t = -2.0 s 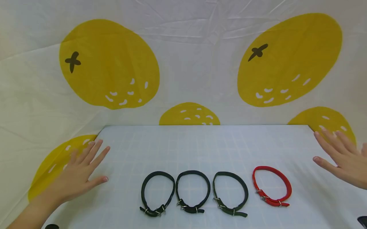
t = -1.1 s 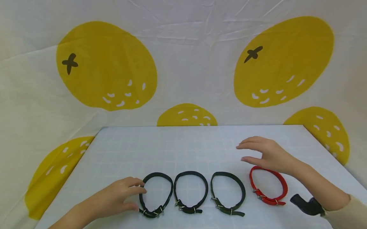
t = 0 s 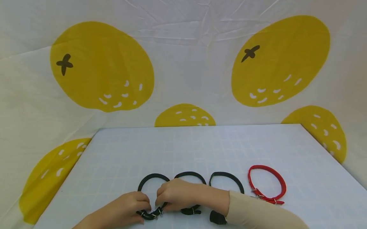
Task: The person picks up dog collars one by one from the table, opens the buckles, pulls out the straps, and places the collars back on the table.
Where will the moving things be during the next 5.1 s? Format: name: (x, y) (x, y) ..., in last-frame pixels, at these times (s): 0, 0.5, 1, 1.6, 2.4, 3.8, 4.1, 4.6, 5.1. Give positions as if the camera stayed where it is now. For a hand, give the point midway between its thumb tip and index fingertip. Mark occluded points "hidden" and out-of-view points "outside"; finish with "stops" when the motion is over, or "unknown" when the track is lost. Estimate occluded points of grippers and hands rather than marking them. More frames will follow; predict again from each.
black dog collar: (154, 196) (153, 193) (154, 173) (170, 163) (179, 158) (184, 161) (183, 157) (179, 158) (179, 159)
left hand: (146, 221) (146, 218) (151, 184) (166, 167) (180, 161) (180, 157) (175, 153) (170, 151) (174, 153)
right hand: (158, 212) (156, 212) (161, 180) (178, 164) (180, 161) (188, 149) (189, 148) (195, 156) (193, 155)

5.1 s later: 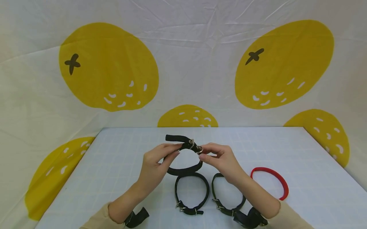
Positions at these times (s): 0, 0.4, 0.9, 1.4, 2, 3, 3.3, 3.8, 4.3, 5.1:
black dog collar: (183, 158) (187, 156) (186, 155) (186, 156) (187, 159) (189, 158) (191, 159) (191, 160) (190, 163) (197, 141)
left hand: (179, 152) (182, 149) (183, 149) (181, 147) (178, 150) (172, 148) (176, 149) (175, 148) (168, 144) (155, 121)
right hand: (198, 155) (199, 151) (199, 149) (198, 148) (199, 153) (205, 156) (202, 151) (200, 149) (209, 144) (237, 118)

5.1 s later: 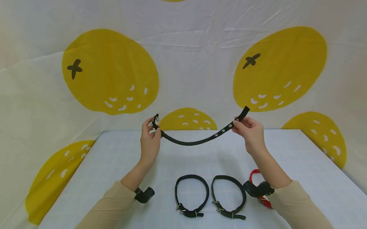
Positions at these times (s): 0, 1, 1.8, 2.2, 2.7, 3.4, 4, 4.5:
black dog collar: (196, 142) (197, 134) stops
left hand: (155, 123) (159, 123) (156, 127) (154, 129) (149, 126) (158, 154) (176, 185) (186, 208)
right hand: (235, 120) (232, 123) (233, 129) (233, 129) (245, 122) (236, 126) (212, 160) (200, 187)

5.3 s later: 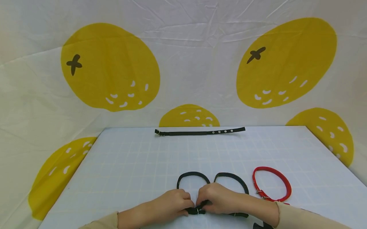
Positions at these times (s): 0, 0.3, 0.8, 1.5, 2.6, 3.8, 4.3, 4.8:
black dog collar: (194, 193) (194, 192) (192, 184) (196, 179) (201, 177) (194, 169) (190, 169) (192, 176)
left hand: (190, 216) (191, 213) (188, 197) (192, 185) (190, 175) (196, 171) (192, 169) (193, 174)
right hand: (199, 211) (200, 209) (200, 194) (193, 184) (195, 172) (200, 162) (204, 157) (207, 161)

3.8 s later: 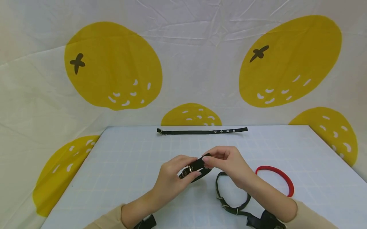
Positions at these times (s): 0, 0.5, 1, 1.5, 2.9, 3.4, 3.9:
left hand: (198, 170) (195, 167) (196, 173) (200, 171) (188, 173) (186, 172) (185, 172)
right hand: (203, 161) (207, 156) (210, 160) (218, 156) (214, 164) (215, 162) (217, 160)

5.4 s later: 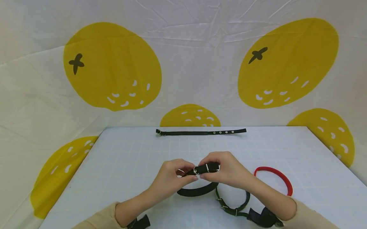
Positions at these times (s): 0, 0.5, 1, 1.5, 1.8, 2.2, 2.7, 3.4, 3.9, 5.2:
black dog collar: (198, 180) (197, 177) (195, 175) (196, 180) (193, 167) (192, 152) (195, 141) (198, 140) stops
left hand: (197, 176) (194, 175) (187, 171) (173, 160) (151, 140) (141, 130) (142, 131) (149, 135) (153, 132) (153, 137)
right hand: (200, 174) (203, 173) (209, 168) (223, 162) (231, 151) (241, 133) (252, 125) (250, 126) (244, 128) (247, 134)

